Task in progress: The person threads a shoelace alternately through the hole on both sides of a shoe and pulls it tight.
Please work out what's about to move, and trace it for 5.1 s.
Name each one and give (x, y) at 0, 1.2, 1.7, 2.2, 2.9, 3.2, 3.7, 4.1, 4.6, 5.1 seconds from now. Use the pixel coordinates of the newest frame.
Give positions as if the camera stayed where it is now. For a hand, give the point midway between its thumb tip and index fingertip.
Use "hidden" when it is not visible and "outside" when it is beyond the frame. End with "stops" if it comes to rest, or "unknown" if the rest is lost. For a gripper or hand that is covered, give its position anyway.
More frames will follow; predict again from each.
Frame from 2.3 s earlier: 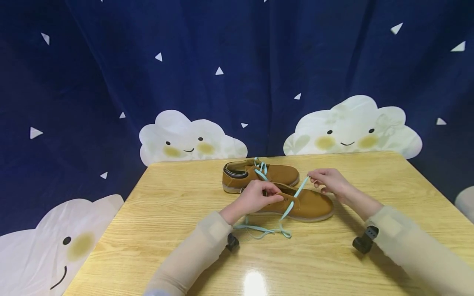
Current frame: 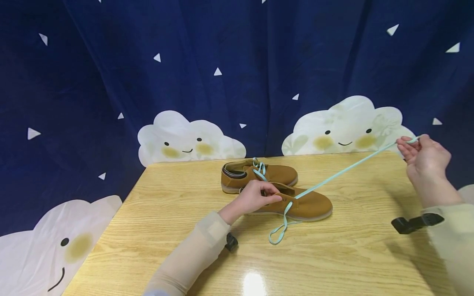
light blue shoelace: (311, 190) (307, 196) (302, 196) (289, 205) (288, 206) (289, 206) (289, 206) (289, 206) (295, 194) (293, 188)
left hand: (283, 198) (285, 182) (283, 178) (282, 178) (283, 180) (281, 181) (288, 181) (291, 182) (277, 161) (250, 136)
right hand: (420, 136) (356, 147) (312, 175) (298, 187) (295, 185) stops

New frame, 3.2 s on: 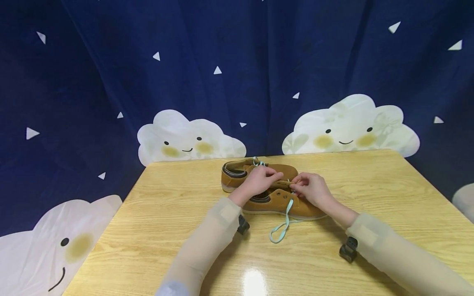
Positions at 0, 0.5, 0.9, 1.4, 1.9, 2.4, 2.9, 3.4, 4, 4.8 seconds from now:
light blue shoelace: (290, 206) (289, 206) (290, 205) (296, 194) (293, 187) (282, 177) (273, 173) (273, 173) (274, 174) (280, 178)
left hand: (281, 180) (289, 180) (291, 181) (278, 161) (250, 135) (217, 125) (198, 125) (201, 127) (228, 124) (261, 154)

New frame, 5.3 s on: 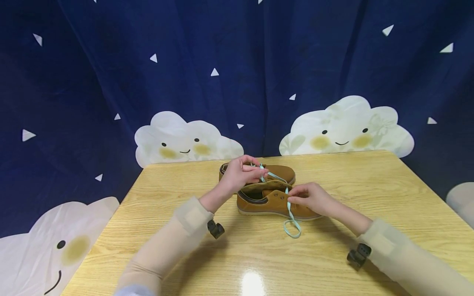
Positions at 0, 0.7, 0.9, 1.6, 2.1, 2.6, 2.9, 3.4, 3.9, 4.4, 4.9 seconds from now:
light blue shoelace: (280, 178) (280, 178) (280, 178) (282, 179) (282, 179) (283, 179) (282, 179) (283, 180) (286, 191) stops
left hand: (265, 168) (268, 176) (269, 177) (282, 191) (285, 196) (289, 197) (288, 195) (288, 194) (286, 192) stops

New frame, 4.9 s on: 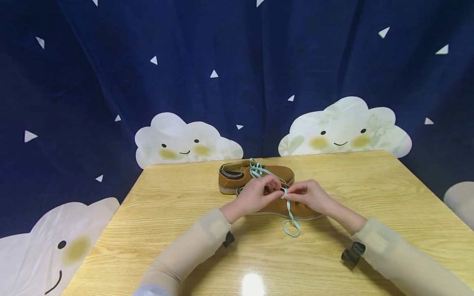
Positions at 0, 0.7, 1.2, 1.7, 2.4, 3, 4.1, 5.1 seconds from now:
light blue shoelace: (284, 192) (284, 191) (284, 190) (283, 189) (276, 196) (275, 195) (265, 195) (283, 193)
left hand: (283, 190) (279, 193) (274, 197) (264, 192) (234, 184) (220, 181) (187, 189) (210, 203)

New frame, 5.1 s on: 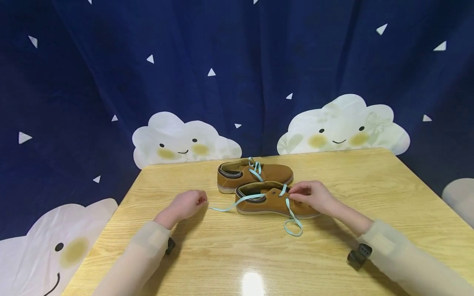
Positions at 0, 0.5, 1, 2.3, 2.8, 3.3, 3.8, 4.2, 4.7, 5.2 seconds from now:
light blue shoelace: (282, 192) (282, 192) (287, 201) (288, 195) (289, 192) (290, 192) (291, 191) (292, 192) (291, 190) (293, 197)
left hand: (209, 202) (244, 180) (279, 182) stops
right hand: (292, 195) (295, 203) (290, 207) (292, 192) (309, 163) (313, 155) (313, 154) (311, 142) (305, 145) (301, 156)

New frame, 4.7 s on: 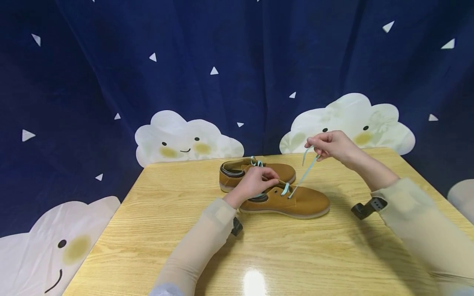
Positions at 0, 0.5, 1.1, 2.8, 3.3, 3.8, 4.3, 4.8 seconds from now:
right hand: (308, 145) (304, 157) (294, 168) (295, 175) (287, 179) stops

